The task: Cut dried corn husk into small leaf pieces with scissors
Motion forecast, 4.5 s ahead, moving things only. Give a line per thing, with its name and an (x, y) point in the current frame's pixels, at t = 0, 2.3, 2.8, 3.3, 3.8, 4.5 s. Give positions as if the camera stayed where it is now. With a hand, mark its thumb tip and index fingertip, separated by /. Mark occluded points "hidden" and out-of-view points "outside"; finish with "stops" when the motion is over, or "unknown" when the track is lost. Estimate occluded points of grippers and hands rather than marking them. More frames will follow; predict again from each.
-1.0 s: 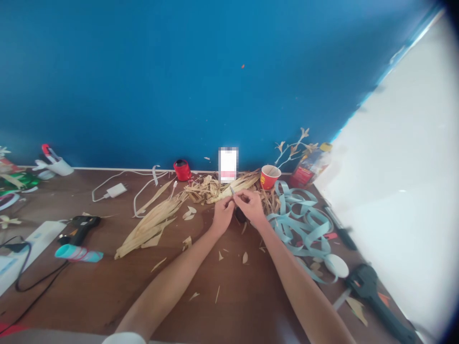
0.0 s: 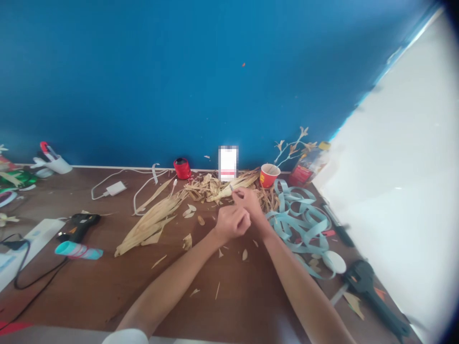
black-handled scissors: (233, 194) (242, 185) (240, 194) (242, 195) (242, 190) (235, 192)
large dried corn husk: (240, 183) hidden (230, 169) (226, 168) (222, 168) (222, 168)
right hand: (223, 200)/(227, 202) (246, 190)/(238, 181) (236, 194)/(235, 188) (250, 181)/(250, 179) (244, 191)/(245, 184) (232, 206)/(229, 190)

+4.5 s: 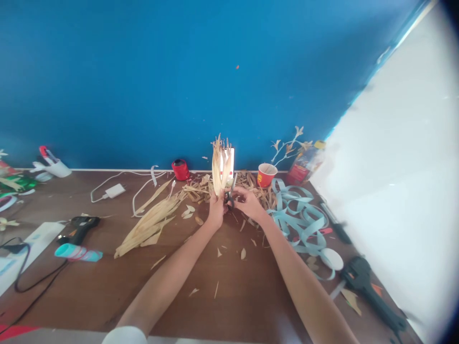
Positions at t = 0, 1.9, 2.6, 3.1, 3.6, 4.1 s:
black-handled scissors: (232, 192) (248, 182) (249, 182) (243, 195) (240, 195) (239, 198)
large dried corn husk: (219, 169) hidden (224, 169) (214, 170) (226, 168) (233, 171)
right hand: (229, 206)/(227, 191) (238, 189)/(244, 184) (240, 189)/(244, 184) (244, 203)/(237, 191) (251, 201)/(237, 190) (250, 201)/(237, 192)

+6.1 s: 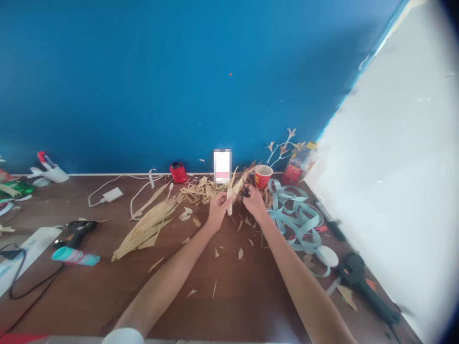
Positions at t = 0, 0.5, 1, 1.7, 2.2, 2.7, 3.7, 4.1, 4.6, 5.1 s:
small corn husk strip: (229, 194) (229, 196) (230, 194) (236, 199) (237, 204) (238, 206) (235, 202) (236, 201) (235, 200) (226, 194)
right hand: (239, 196)/(240, 188) (243, 205)/(240, 202) (236, 193)/(237, 184) stops

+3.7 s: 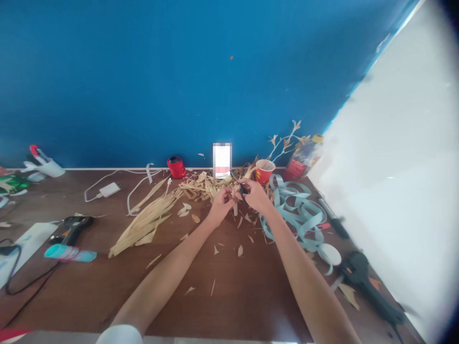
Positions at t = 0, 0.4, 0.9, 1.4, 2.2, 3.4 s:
small corn husk strip: (235, 198) (236, 197) (235, 196) (225, 190) (211, 189) (218, 188)
left hand: (238, 197)/(234, 194) (236, 195)/(232, 195) (233, 193)/(227, 195) (232, 192)/(227, 190) (224, 188)/(221, 189) (223, 187)/(222, 189)
right hand: (239, 195)/(235, 184) (239, 194)/(235, 182) (237, 193)/(235, 181) (238, 193)/(236, 182) (243, 202)/(238, 193) (240, 202)/(235, 197)

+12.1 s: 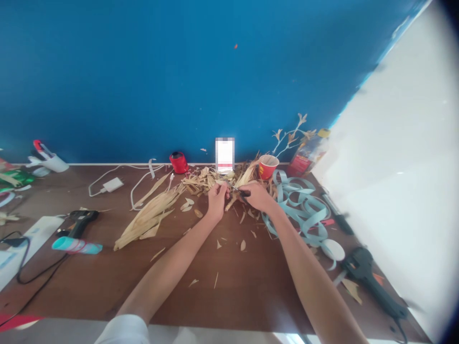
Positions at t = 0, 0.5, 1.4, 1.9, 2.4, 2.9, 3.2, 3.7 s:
right hand: (245, 198)/(243, 200) (241, 197)/(235, 191) (242, 197)/(236, 191) (240, 196)/(236, 188) (239, 197)/(235, 191) (240, 197)/(235, 193) (242, 197)/(236, 194) (246, 196)/(240, 196)

